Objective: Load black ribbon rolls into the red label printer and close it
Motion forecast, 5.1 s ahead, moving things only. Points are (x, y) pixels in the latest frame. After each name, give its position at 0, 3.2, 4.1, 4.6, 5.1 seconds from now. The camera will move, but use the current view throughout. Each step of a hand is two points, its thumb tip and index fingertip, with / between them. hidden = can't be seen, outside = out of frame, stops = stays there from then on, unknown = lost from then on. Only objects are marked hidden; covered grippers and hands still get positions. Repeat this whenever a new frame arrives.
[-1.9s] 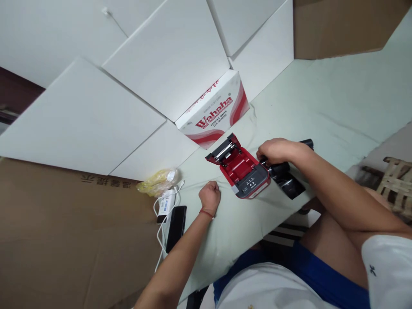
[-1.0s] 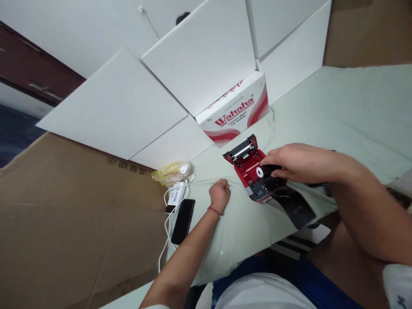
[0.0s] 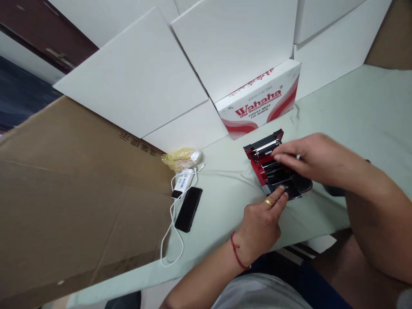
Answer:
black ribbon roll: (274, 169) (333, 165) (306, 168) stops
black ribbon roll: (336, 188) (336, 188) (328, 159) hidden hidden
left hand: (270, 218)/(293, 195) (228, 180)/(233, 184) stops
right hand: (276, 156)/(274, 159) (334, 172)/(324, 172) (339, 164)/(319, 158) unknown

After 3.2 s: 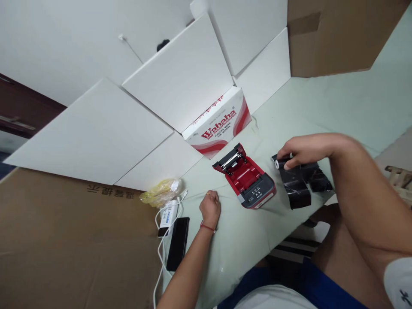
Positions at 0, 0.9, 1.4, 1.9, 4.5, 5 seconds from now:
black ribbon roll: (285, 160) (271, 167) stops
black ribbon roll: (308, 170) (290, 154) hidden hidden (246, 179) hidden
left hand: (212, 199)/(218, 201) (213, 199)/(218, 200) (214, 199)/(220, 199) (214, 199)/(220, 200) (243, 198)/(232, 184) (214, 207)/(217, 208)
right hand: (285, 166)/(282, 168) (291, 157)/(278, 156) unknown

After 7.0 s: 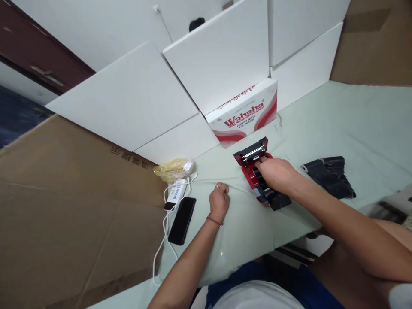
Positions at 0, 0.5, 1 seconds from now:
black ribbon roll: (273, 172) (260, 172) (260, 172)
left hand: (221, 195)/(228, 194) (220, 196)/(226, 194) (232, 170)/(233, 145)

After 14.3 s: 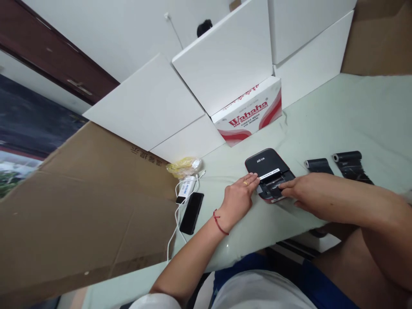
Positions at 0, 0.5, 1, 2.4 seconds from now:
red label printer: (270, 175) (271, 175) (271, 175) (264, 169)
left hand: (244, 191)/(262, 180) (254, 185)/(248, 170) (261, 191)/(252, 175) (231, 186)/(234, 186)

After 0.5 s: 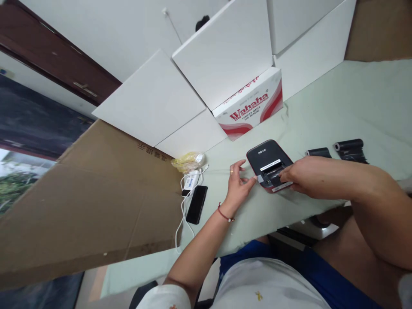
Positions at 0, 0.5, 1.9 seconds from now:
red label printer: (270, 166) (270, 165) (263, 160)
left hand: (255, 177)/(249, 163) (262, 182)/(252, 168) (233, 180)/(236, 180)
right hand: (296, 188)/(287, 190) (296, 189)/(285, 190) (281, 156)/(272, 153)

